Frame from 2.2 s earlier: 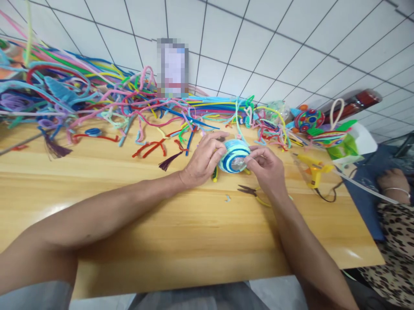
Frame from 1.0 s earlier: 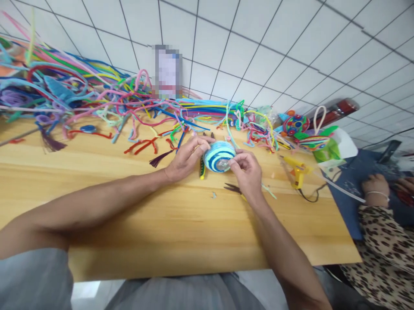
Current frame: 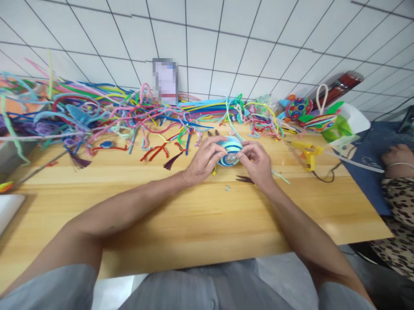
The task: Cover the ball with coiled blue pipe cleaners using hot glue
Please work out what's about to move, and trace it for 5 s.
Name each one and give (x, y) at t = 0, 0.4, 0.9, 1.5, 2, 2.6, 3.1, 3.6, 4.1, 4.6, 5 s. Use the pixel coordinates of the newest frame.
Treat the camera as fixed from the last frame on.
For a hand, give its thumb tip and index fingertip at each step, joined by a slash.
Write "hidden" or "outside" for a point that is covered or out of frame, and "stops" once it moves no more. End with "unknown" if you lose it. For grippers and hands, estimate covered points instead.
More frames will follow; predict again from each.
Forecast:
left hand: (224, 153)/(225, 154) (222, 154)/(229, 151) (223, 155)/(233, 140) (225, 154)/(232, 139) (224, 152)/(231, 140) stops

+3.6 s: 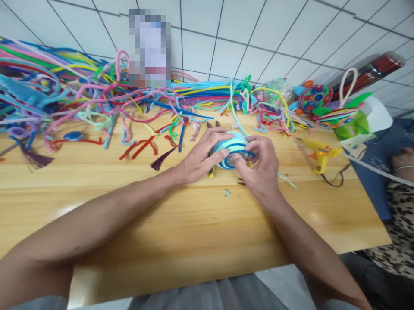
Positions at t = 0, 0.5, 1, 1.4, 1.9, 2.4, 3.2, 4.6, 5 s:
left hand: (228, 154)/(235, 139) (230, 157)/(235, 139) (230, 158)/(234, 140) (230, 158)/(233, 139) (230, 156)/(233, 138) (223, 148)/(229, 133) (235, 147)/(229, 149) (233, 155)/(240, 136) (232, 155)/(239, 134)
right hand: (235, 155)/(244, 152) (241, 153)/(244, 152) (241, 153)/(244, 155) (241, 152)/(243, 154) (241, 150)/(243, 152) (238, 147)/(242, 149) (237, 148)/(240, 149) (240, 150)/(243, 152) (241, 150)/(244, 152)

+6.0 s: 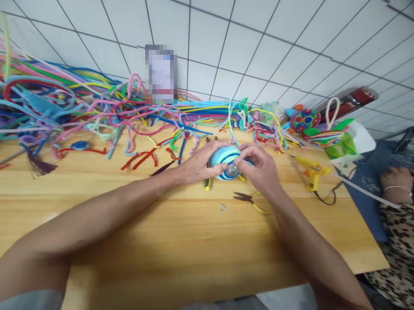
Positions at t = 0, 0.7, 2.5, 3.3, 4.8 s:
yellow hot glue gun: (312, 170) (312, 170) hidden (272, 181) (255, 189)
left hand: (226, 167)/(232, 146) (229, 170)/(239, 153) (225, 162)/(234, 156) stops

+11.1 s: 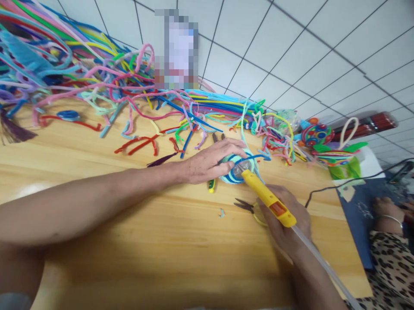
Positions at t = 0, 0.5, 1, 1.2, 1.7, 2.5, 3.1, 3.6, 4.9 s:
yellow hot glue gun: (268, 197) (270, 197) (274, 197) (271, 198) (276, 197) (271, 198) (271, 198) (271, 198) (322, 192)
right hand: (262, 201)/(260, 192) (262, 200)/(260, 191) (263, 200)/(263, 191) (262, 201)/(261, 192) (264, 201)/(264, 194) (259, 200)/(258, 194) (259, 199)/(259, 194) (260, 198)/(260, 194) (308, 193)/(304, 196)

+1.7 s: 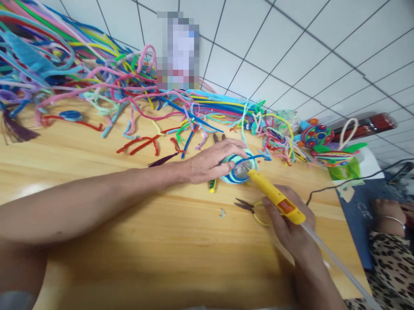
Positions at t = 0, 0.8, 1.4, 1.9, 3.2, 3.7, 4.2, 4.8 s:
yellow hot glue gun: (276, 196) (271, 197) (271, 197) (272, 198) (321, 192) (317, 192) stops
right hand: (264, 201)/(264, 193) (259, 199)/(259, 194) (259, 199)/(259, 194) (260, 198)/(260, 194) (308, 193)/(303, 196) (299, 212)/(302, 209) (253, 159)/(254, 158) (248, 158)/(251, 164)

